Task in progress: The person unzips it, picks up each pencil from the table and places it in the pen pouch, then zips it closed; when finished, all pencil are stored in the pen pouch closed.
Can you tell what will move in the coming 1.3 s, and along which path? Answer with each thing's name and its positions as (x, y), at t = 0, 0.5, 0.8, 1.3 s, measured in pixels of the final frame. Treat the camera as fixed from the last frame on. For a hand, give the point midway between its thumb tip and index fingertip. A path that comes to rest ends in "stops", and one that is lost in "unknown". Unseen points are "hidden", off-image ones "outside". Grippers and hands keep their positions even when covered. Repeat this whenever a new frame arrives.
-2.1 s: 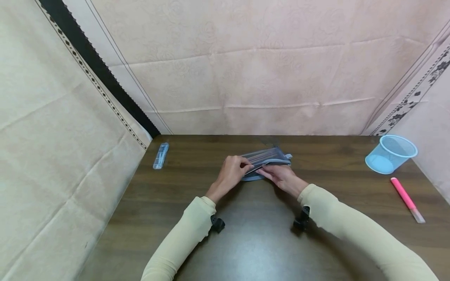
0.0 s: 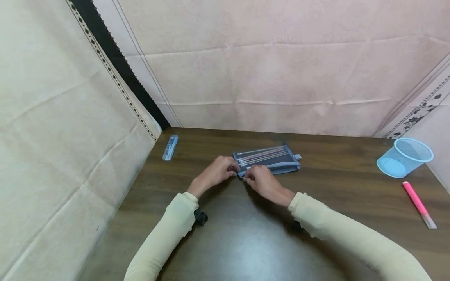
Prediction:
blue mesh pen pouch: (266, 161) (271, 153) (271, 155) (269, 163)
left hand: (237, 172) (243, 162) (244, 168) (240, 177)
right hand: (243, 180) (248, 165) (257, 166) (307, 166)

